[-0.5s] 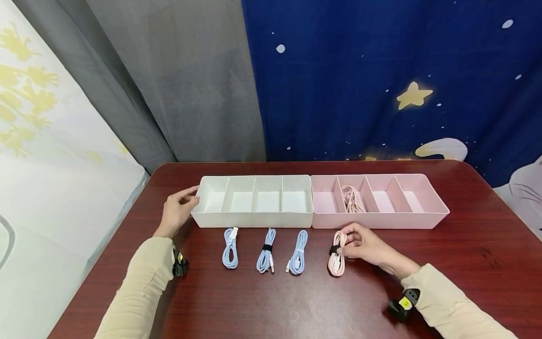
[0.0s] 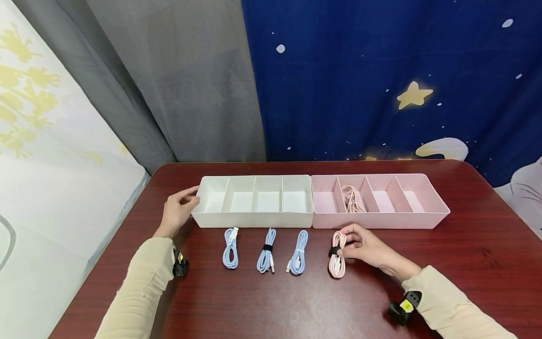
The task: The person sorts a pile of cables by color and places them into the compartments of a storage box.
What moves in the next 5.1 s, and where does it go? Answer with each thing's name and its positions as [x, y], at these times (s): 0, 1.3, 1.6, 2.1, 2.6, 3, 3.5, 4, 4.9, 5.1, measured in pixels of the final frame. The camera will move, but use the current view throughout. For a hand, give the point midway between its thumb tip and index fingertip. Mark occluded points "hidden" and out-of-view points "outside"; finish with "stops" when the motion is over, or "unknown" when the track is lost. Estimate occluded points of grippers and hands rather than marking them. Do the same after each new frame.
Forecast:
coiled pink cable with black strap: [337, 254] [339, 253] [339, 253] [340, 253] [341, 251] [340, 246] [339, 235] [337, 218] [333, 203] [333, 201]
right hand: [335, 245] [336, 243] [336, 244] [336, 244] [335, 240] [334, 237] [333, 224] [332, 208] [327, 193] [328, 192]

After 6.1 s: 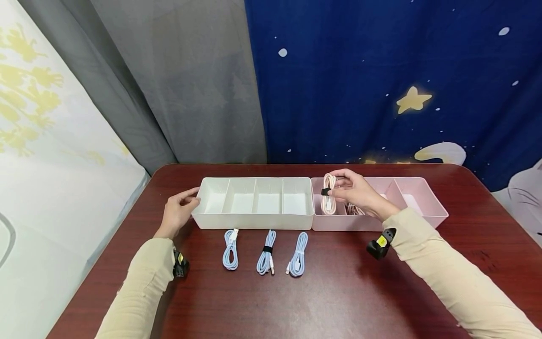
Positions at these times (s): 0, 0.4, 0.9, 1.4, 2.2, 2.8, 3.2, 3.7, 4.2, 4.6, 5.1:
coiled pink cable with black strap: [329, 194] [326, 196] [324, 196] [322, 198] [320, 199] stops
right hand: [324, 185] [323, 187] [321, 188] [318, 189] [316, 191] [315, 191] [313, 190] [315, 191] [319, 195] [322, 197] [320, 200]

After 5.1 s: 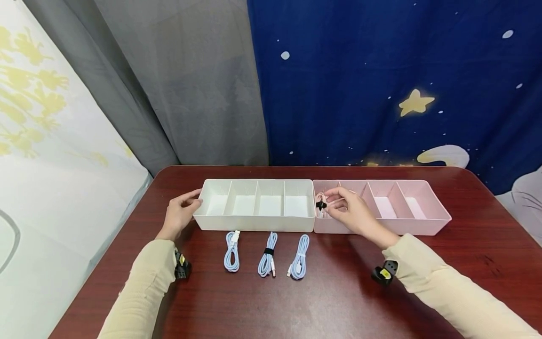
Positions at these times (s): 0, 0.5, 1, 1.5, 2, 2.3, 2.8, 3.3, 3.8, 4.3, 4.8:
right hand: [322, 203] [317, 212] [308, 221] [300, 232] [295, 243] [293, 247] [294, 247] [296, 245] stops

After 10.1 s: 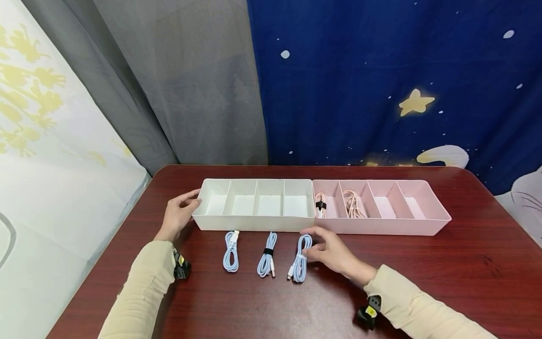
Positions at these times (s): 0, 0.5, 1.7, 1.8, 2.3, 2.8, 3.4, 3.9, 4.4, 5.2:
coiled light blue cable with white tie: [302, 258] [303, 257] [303, 250] [303, 248] [304, 238] [304, 220] [301, 208] [299, 200] [300, 194] [294, 191]
right hand: [297, 244] [299, 244] [297, 234] [296, 232] [297, 222] [297, 204] [294, 193] [292, 187] [292, 181] [287, 178]

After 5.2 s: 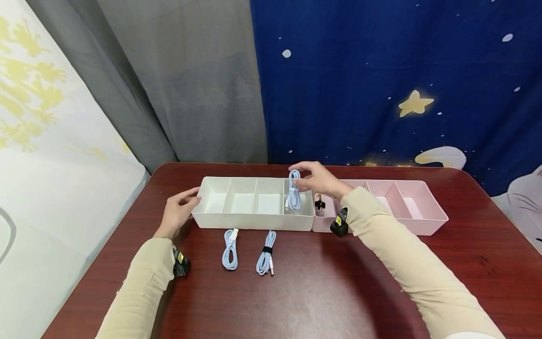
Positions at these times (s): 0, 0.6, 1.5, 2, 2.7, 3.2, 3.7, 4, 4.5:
coiled light blue cable with white tie: [294, 190] [295, 195] [291, 198] [291, 199] stops
right hand: [287, 177] [287, 181] [284, 186] [283, 189] [282, 190] stops

